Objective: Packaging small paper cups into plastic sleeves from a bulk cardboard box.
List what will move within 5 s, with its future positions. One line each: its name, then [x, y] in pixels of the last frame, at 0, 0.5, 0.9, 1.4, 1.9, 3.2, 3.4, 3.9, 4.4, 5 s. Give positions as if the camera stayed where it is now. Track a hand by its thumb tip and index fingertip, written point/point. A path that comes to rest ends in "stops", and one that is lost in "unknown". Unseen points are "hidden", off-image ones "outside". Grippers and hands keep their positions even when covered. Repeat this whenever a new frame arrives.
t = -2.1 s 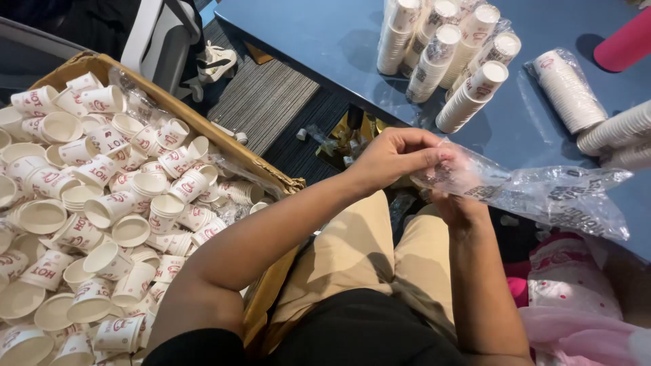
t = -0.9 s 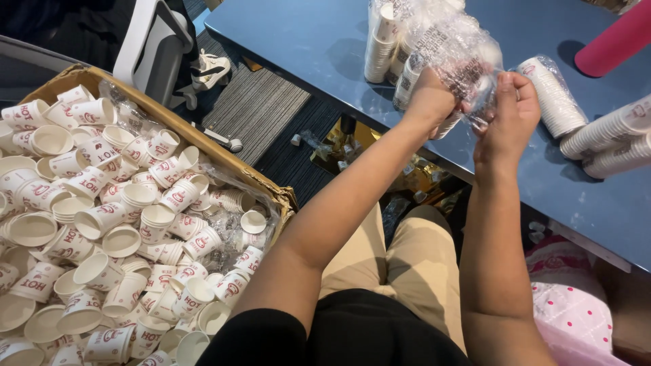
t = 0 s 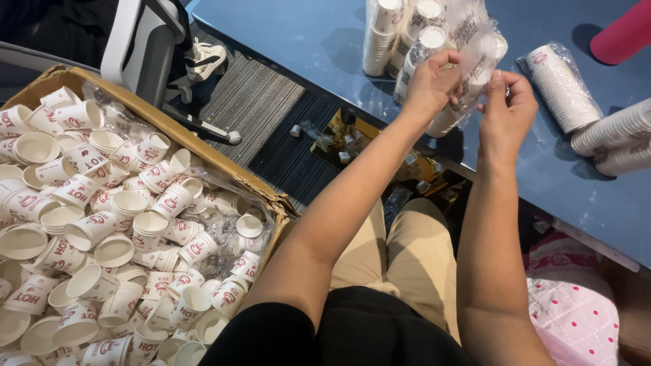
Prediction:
clear plastic sleeve: [472, 53] [476, 55] [489, 48] [487, 66] [477, 82] [418, 170] [428, 194] [425, 180] [426, 183] [408, 190]
tall stack of paper cups: [466, 89] [466, 89] [464, 111] [468, 105] [465, 111] [425, 171] [430, 198] [421, 192] [412, 202] [398, 202]
left hand: [467, 66]/[470, 66] [469, 66]/[471, 67] [469, 68]/[469, 78] [453, 84]/[451, 89] [446, 100]/[445, 104] [433, 117]/[437, 119] [432, 131]/[433, 130] [446, 146]/[443, 135] [434, 157]/[429, 144] [397, 130]/[400, 139]
right hand: [497, 72]/[490, 78] [500, 76]/[494, 81] [502, 85]/[487, 83] [484, 102]/[474, 106] [480, 103]/[468, 111] [476, 118]/[469, 119] [470, 122]/[466, 123] [457, 127]/[450, 125] [460, 115]/[459, 118] [435, 153]/[456, 122]

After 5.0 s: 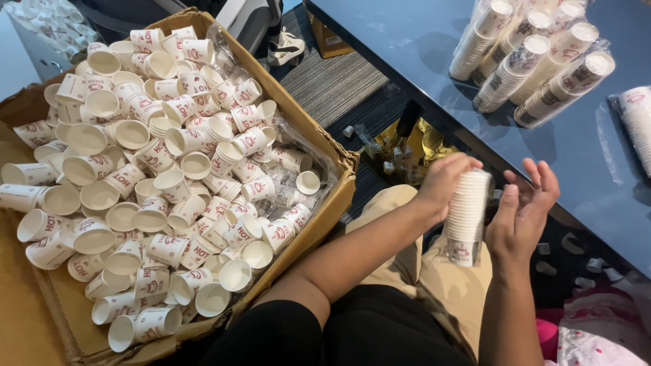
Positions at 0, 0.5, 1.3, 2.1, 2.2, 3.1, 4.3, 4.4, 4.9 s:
clear plastic sleeve: [467, 218] [467, 202] [517, 204] [536, 110] [531, 104] [483, 100] stops
tall stack of paper cups: [467, 218] [467, 202] [514, 202] [536, 110] [531, 104] [483, 100] stops
short stack of nested paper cups: hidden hidden hidden hidden hidden hidden [124, 169] [110, 168] [113, 187]
left hand: [473, 160]/[474, 168] [446, 148]/[441, 155] [462, 181]/[454, 169] [423, 191]/[425, 179] [409, 198]/[411, 187] [127, 193]/[89, 152] [148, 207]/[132, 202] [148, 212]/[129, 205] [143, 193]/[85, 138]
right hand: [512, 187]/[543, 164] [439, 243]/[501, 191] [480, 204]/[515, 182] [492, 128]/[577, 103] [485, 125]/[579, 105] [473, 124]/[519, 118] [178, 181]/[172, 142] [174, 180]/[169, 141] [138, 152]/[135, 116]

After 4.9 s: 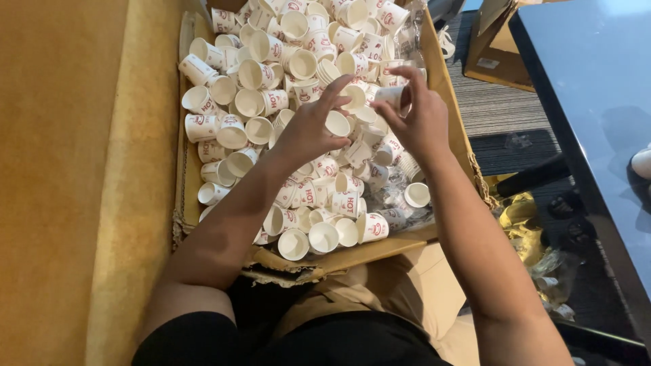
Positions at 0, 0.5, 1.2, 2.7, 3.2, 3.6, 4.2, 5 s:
short stack of nested paper cups: [335, 125] [338, 123] [351, 139] [357, 144] [337, 132] [342, 137] [348, 144] [339, 135]
left hand: [348, 141]/[348, 73] [356, 138]/[347, 111] [364, 159]/[366, 100] [371, 170]/[371, 110] [356, 136]/[343, 119] [359, 155]/[359, 111] [362, 159]/[364, 124] [359, 147]/[352, 115]
right hand: [371, 105]/[394, 73] [390, 85]/[404, 58] [349, 132]/[348, 129] [368, 138]/[370, 135] [367, 186]/[370, 162] [366, 159]/[375, 132] [353, 150]/[351, 102] [372, 150]/[381, 112]

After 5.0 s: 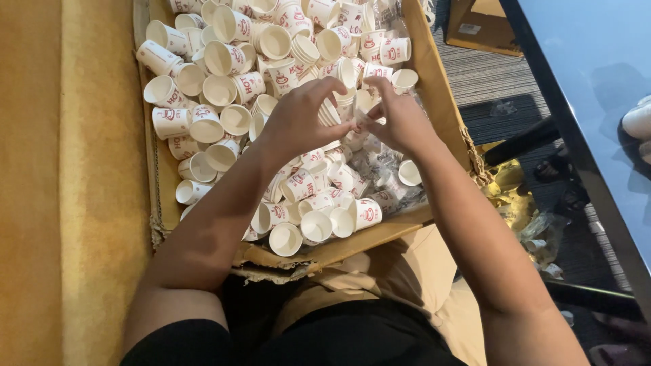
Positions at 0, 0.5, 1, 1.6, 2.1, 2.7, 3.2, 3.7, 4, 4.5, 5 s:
large cardboard box of paper cups: [291, 116] [291, 116] [291, 116] [291, 116] [291, 116] [291, 116] [291, 116] [348, 142] [333, 142] stops
short stack of nested paper cups: [328, 114] [338, 121] [320, 101] [325, 101] [325, 76] [329, 86] [336, 92] [284, 23] [355, 126] [354, 107] [363, 112]
left hand: [349, 126]/[340, 92] [361, 140]/[352, 93] [347, 110]/[327, 84] [359, 115]/[332, 93] [350, 91]/[343, 52] [352, 99]/[346, 62] [349, 108]/[351, 80] [317, 43]/[299, 9] [371, 146]/[376, 114] [372, 128]/[381, 87] [374, 131]/[389, 81]
right hand: [363, 129]/[370, 88] [342, 122]/[344, 88] [362, 156]/[362, 120] [349, 95]/[347, 73] [382, 72]/[404, 44] [353, 95]/[356, 62] [333, 124]/[344, 72] [418, 258]/[403, 246] [416, 232]/[409, 198] [395, 116]/[412, 108] [380, 111]/[378, 108]

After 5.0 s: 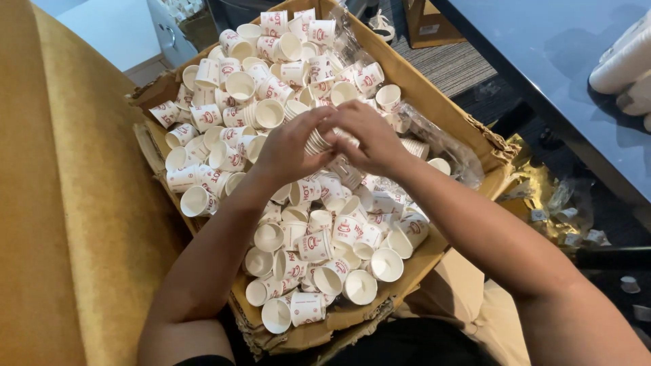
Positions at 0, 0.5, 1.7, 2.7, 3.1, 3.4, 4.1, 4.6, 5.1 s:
short stack of nested paper cups: [320, 138] [309, 139] [318, 145] [320, 137] [321, 139] [320, 141] [320, 138] [323, 125] [329, 142]
left hand: [337, 151]/[332, 105] [331, 151]/[318, 102] [339, 161]/[334, 104] [341, 157]/[332, 118] [339, 153]/[318, 91] [338, 161]/[329, 105] [340, 154]/[332, 99] [336, 139]/[323, 98] [344, 160]/[334, 93]
right hand: [333, 132]/[332, 130] [341, 144]/[361, 127] [325, 160]/[314, 114] [344, 131]/[342, 106] [345, 118]/[341, 90] [332, 145]/[329, 107] [340, 131]/[358, 81] [353, 113]/[349, 101] [336, 124]/[342, 128]

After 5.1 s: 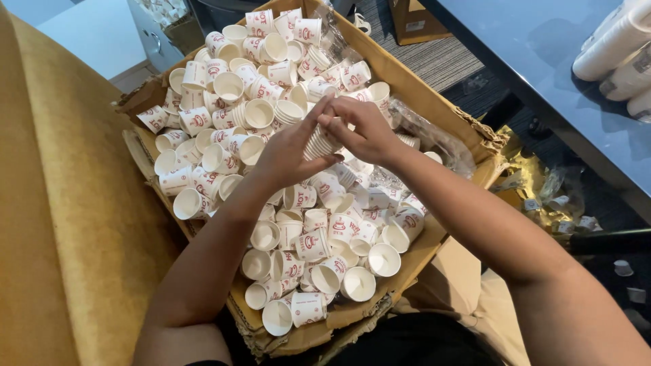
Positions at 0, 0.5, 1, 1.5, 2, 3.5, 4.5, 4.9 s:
short stack of nested paper cups: [319, 140] [315, 131] [314, 139] [320, 145] [324, 147] [330, 146] stops
left hand: [335, 158]/[322, 91] [328, 149]/[319, 105] [330, 154]/[325, 110] [333, 165]/[331, 112] [337, 166]/[338, 113] [338, 165]/[340, 108] [336, 164]/[342, 115] [338, 167]/[344, 114]
right hand: [326, 122]/[332, 125] [357, 111]/[352, 107] [355, 124]/[357, 110] [329, 132]/[319, 105] [374, 121]/[365, 114] [345, 117]/[334, 84] [361, 118]/[359, 86] [383, 137]/[380, 122]

